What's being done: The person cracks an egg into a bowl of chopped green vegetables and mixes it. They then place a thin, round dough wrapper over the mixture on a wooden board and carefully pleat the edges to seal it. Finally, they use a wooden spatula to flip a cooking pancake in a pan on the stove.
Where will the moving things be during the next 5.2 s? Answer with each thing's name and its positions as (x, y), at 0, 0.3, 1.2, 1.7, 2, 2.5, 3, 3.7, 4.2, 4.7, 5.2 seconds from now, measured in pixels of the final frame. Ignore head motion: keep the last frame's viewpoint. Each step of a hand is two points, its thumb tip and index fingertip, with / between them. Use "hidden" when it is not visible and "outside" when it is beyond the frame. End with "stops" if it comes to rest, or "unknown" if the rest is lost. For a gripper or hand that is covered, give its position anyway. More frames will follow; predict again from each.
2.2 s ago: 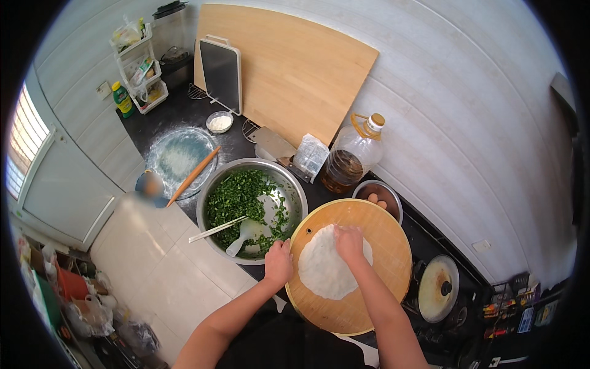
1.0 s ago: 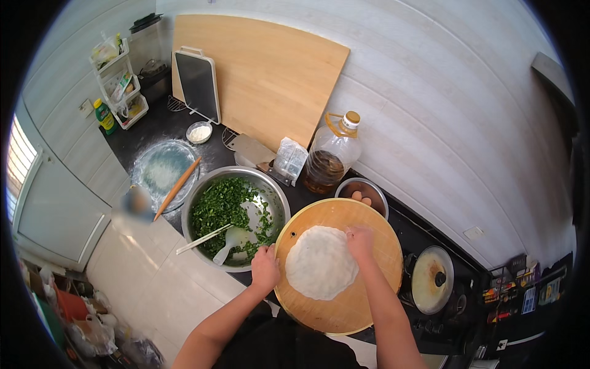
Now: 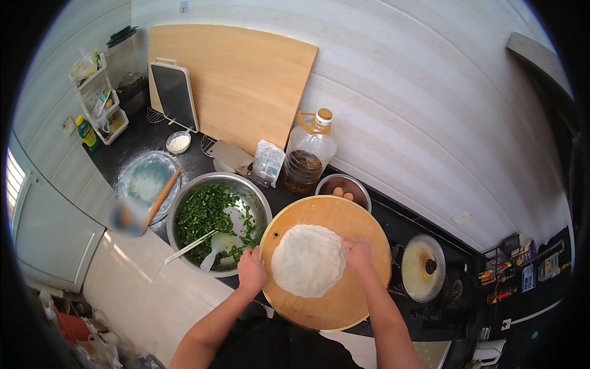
left hand: (263, 262)/(257, 247) (262, 262)/(257, 247) (262, 261)/(257, 247) (261, 261)/(256, 245) (261, 260)/(256, 245) (261, 260)/(257, 245) (262, 260)/(257, 245) (263, 260)/(258, 245) (263, 261)/(258, 246) (275, 247)/(275, 240) (285, 240)/(285, 235)
right hand: (344, 242)/(345, 246) (347, 246)/(349, 250) (348, 265)/(348, 264) (340, 281)/(340, 277) (337, 289)/(335, 285) (322, 302)/(320, 296) (309, 306)/(308, 298) (291, 299)/(288, 291) (277, 287)/(275, 279) (315, 240)/(314, 237) (302, 230)/(304, 226)

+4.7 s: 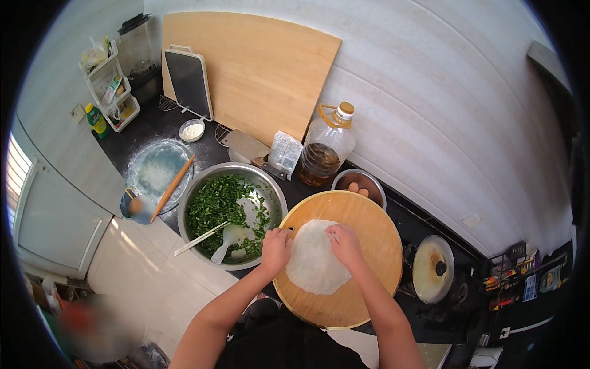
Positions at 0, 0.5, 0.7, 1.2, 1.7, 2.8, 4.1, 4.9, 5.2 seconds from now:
left hand: (289, 241)/(289, 234) (299, 235)/(299, 229) (301, 232)/(302, 225) (309, 228)/(309, 226) (314, 226)/(313, 224) (304, 226)/(300, 227) (294, 234)/(288, 234) (285, 241)/(281, 240) (285, 247)/(279, 245)
right hand: (330, 236)/(329, 232) (316, 225)/(318, 221) (315, 228)/(316, 223) (322, 227)/(321, 222) (325, 226)/(326, 224) (342, 230)/(342, 230) (351, 246)/(351, 245) (351, 253)/(351, 256) (349, 255)/(349, 258)

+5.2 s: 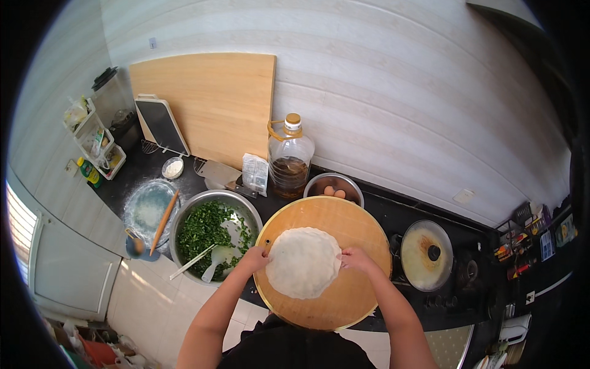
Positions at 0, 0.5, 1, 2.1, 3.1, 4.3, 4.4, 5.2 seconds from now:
left hand: (270, 260)/(265, 259) (270, 266)/(263, 266) (269, 269)/(266, 272) (273, 279)/(267, 281) (283, 286)/(280, 289) (288, 287)/(289, 293) (287, 287)/(289, 293) (281, 298)/(278, 295)
right hand: (335, 257)/(337, 260) (334, 265)/(335, 267) (334, 270)/(333, 273) (327, 280)/(326, 282) (314, 289)/(313, 290) (314, 300)/(316, 297) (311, 301)/(314, 297) (296, 298)/(297, 296)

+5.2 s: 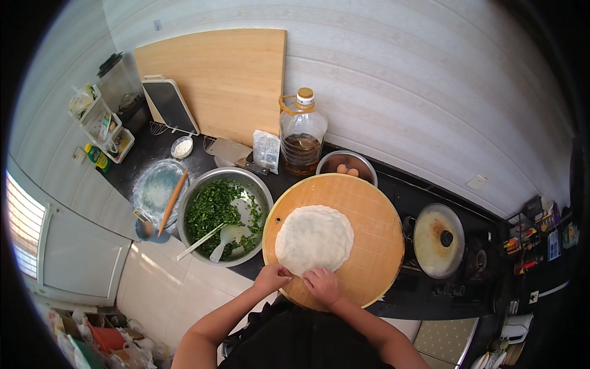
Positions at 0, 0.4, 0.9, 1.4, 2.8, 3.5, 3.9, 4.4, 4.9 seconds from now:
left hand: (290, 279)/(288, 275) (292, 276)/(291, 270) (295, 275)/(294, 272) (296, 276)/(296, 273) (286, 271)/(286, 268) (279, 264)/(280, 261) (276, 262)/(274, 258) (271, 257)/(270, 253) (266, 256)/(264, 246)
right hand: (306, 279)/(307, 277) (305, 278)/(306, 276) (302, 278)/(303, 274) (326, 280)/(329, 276) (330, 282)/(329, 278) (336, 277)/(336, 271) (343, 272)/(342, 266) (348, 266)/(348, 260) (352, 255)/(353, 250)

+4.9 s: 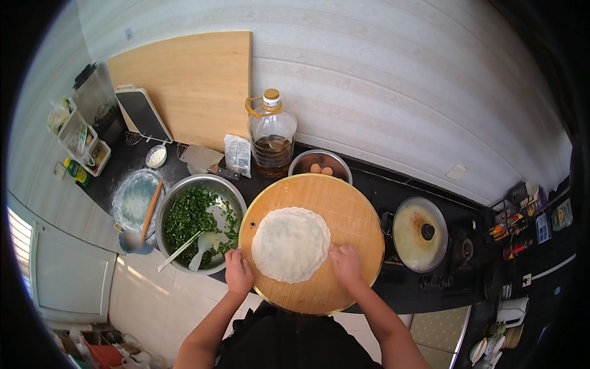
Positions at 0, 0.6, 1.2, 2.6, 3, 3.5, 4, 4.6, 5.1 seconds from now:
left hand: (244, 261)/(241, 251) (244, 261)/(240, 247) (246, 263)/(243, 249) (248, 264)/(245, 249) (248, 264)/(246, 250) (249, 264)/(246, 250) (249, 264)/(247, 250) (248, 262)/(247, 251) (258, 250)/(253, 246)
right hand: (332, 255)/(331, 250) (332, 237)/(332, 238) (328, 224)/(326, 222) (301, 212)/(302, 212) (291, 213)/(291, 213) (279, 219)/(276, 217) (268, 232)/(265, 229) (265, 249)/(259, 246) (307, 252)/(302, 245)

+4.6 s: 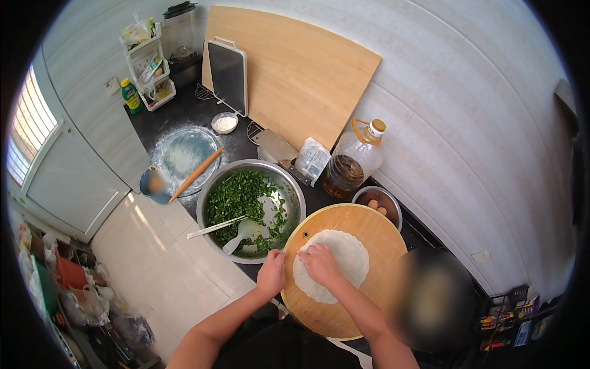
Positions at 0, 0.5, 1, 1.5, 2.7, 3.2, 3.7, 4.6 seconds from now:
left hand: (282, 265)/(286, 255) (295, 257)/(292, 252) (294, 258)/(288, 257) (290, 261)/(284, 263) (291, 279)/(281, 277) (289, 282)/(280, 278) (293, 284)/(282, 278) (303, 293)/(287, 288)
right hand: (304, 260)/(299, 255) (342, 278)/(340, 270) (350, 297)/(350, 290) (347, 298)/(347, 291) (337, 297)/(336, 289) (338, 298)/(337, 291) (337, 301)/(337, 292) (337, 305)/(337, 296)

